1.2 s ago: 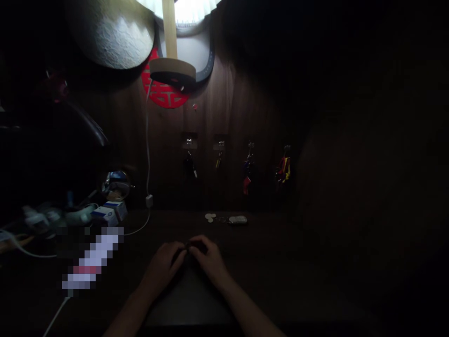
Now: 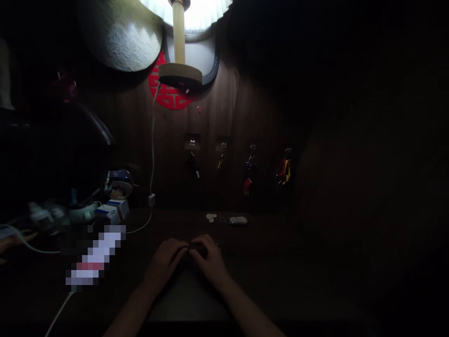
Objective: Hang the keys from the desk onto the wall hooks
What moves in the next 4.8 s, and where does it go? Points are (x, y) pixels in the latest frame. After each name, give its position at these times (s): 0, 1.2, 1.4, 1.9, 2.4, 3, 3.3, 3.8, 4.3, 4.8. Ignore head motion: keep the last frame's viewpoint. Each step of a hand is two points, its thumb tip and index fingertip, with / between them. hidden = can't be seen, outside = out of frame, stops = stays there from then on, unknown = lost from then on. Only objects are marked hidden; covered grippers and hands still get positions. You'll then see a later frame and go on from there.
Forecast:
small metal key on a ring: (189, 247) (230, 182) (226, 166) (221, 161) stops
left hand: (185, 250)/(188, 247) (171, 238)/(174, 236) (173, 238)/(175, 238) (173, 238)/(177, 239) (173, 238)/(177, 239) (173, 239)/(177, 239) (172, 240)/(177, 238) (167, 239)/(172, 234) (166, 242)/(173, 236) (174, 244)/(180, 236)
right hand: (192, 251)/(189, 246) (229, 181)/(232, 176) (226, 162)/(229, 158) (219, 157)/(221, 156) (219, 165)/(226, 158) (202, 230)/(199, 222) (199, 239)/(192, 232) (204, 237)/(197, 236) (210, 236)/(203, 233) (202, 240)/(196, 237)

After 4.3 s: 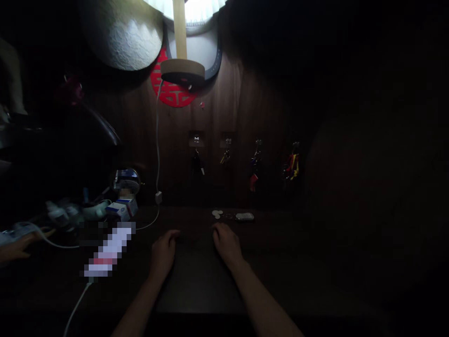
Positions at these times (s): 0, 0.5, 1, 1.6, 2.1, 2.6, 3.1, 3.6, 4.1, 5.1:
dark key on a ring: hidden hidden hidden (196, 237) (194, 238) (192, 241) (197, 238) (194, 239) (192, 238) (220, 208)
left hand: (173, 238)/(180, 233) (182, 240)/(187, 233) (187, 243)/(189, 242) (190, 242)/(194, 231) (187, 239)/(192, 232) (184, 239)/(189, 235) (192, 246)/(195, 241) (188, 240)/(190, 243) (185, 237)/(188, 238) (178, 231)/(181, 232)
right hand: (217, 232)/(210, 230) (209, 237)/(203, 234) (189, 253)/(186, 238) (199, 236)/(194, 233) (199, 238)/(194, 235) (195, 242)/(191, 241) (198, 237)/(195, 236) (199, 239)/(192, 232) (194, 239)/(196, 242) (221, 203)/(217, 200)

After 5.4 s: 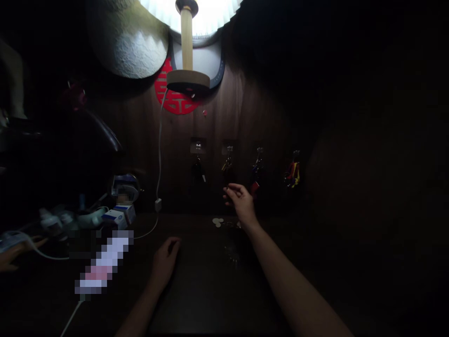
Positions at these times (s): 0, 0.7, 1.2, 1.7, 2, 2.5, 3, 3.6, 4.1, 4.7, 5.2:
dark key on a ring: (227, 196) (232, 175) (230, 164) stops
left hand: (179, 241)/(182, 242) (181, 242)/(183, 244) (181, 241)/(184, 243) (182, 241)/(184, 243) (182, 241)/(184, 243) (181, 241)/(184, 243) (183, 243)/(185, 244) (184, 246)/(186, 247) (186, 247)/(187, 249) (189, 251)/(192, 250) (201, 266)/(205, 255)
right hand: (227, 189)/(228, 185) (232, 170)/(233, 167) (228, 159)/(231, 156) (232, 157)/(234, 153) (228, 161)/(229, 158) (228, 175)/(232, 169) (233, 223)/(230, 216) (252, 245)/(242, 239) (249, 251)/(237, 248) (229, 258)/(218, 251) (239, 247)/(228, 233)

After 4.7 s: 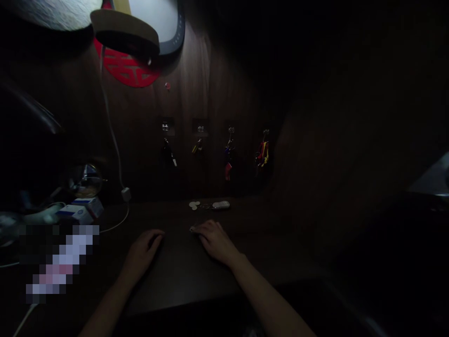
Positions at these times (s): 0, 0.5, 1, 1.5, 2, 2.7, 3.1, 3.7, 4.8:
silver key on a ring: hidden hidden (173, 243) (177, 240) (168, 242) (168, 233) (173, 231) (168, 234) (206, 173)
left hand: (161, 236)/(164, 235) (174, 248)/(178, 237) (172, 244)/(170, 244) (169, 245)/(177, 233) (168, 243)/(169, 240) (165, 239)/(166, 236) (165, 239)/(169, 235) (166, 238)/(170, 237) (162, 234)/(164, 230)
right hand: (201, 236)/(190, 232) (211, 225)/(201, 214) (227, 217)/(220, 212) (212, 227)/(202, 225) (172, 243)/(167, 233) (177, 231)/(174, 234) (184, 224)/(181, 228) (173, 236)/(165, 233) (207, 163)/(207, 167)

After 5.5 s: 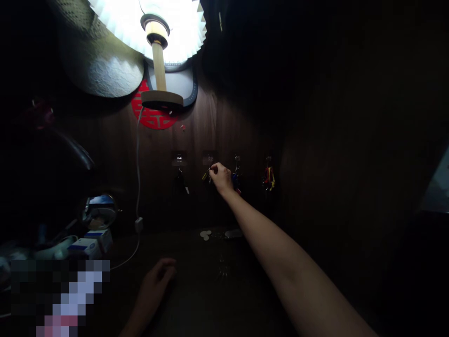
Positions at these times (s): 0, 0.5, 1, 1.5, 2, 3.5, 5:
bunch of silver keys: (224, 268) (224, 268) (224, 268) (222, 282) (186, 279) stops
left hand: (175, 267)/(176, 264) (174, 266)/(175, 266) (177, 269)/(178, 268) (178, 271)/(179, 271) (189, 288)/(187, 271) (182, 284)/(189, 277) (182, 277)/(184, 274)
right hand: (211, 171)/(209, 169) (219, 203)/(217, 196) (230, 253)/(225, 252) (223, 273)/(217, 269) (193, 270)/(187, 271) (195, 280)/(192, 277) (194, 270)/(192, 271)

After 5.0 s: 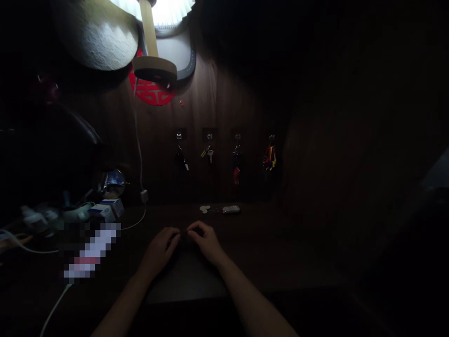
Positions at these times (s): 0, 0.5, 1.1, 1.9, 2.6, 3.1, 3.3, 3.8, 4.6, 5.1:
small silver key with ring: (185, 233) (184, 234) (199, 212) (207, 149) (209, 151) stops
bunch of silver keys: (183, 240) (182, 240) (177, 238) (174, 236) (174, 236) (174, 236) (174, 236) (172, 241) (183, 237) (184, 238)
left hand: (179, 237)/(182, 235) (179, 236)/(181, 237) (172, 230)/(174, 225) (172, 232)/(175, 229) (172, 231)/(175, 230) (169, 229)/(171, 227) (166, 227)/(167, 225) (167, 227)/(168, 226) (182, 243)/(184, 232) (177, 232)/(180, 236)
right hand: (189, 232)/(187, 232) (188, 234)/(184, 230) (198, 213)/(200, 213) (207, 143)/(209, 143) (204, 156)/(212, 148) (207, 197)/(210, 188) (203, 215)/(201, 210) (177, 243)/(172, 235) (187, 228)/(184, 229) (186, 229)/(184, 230)

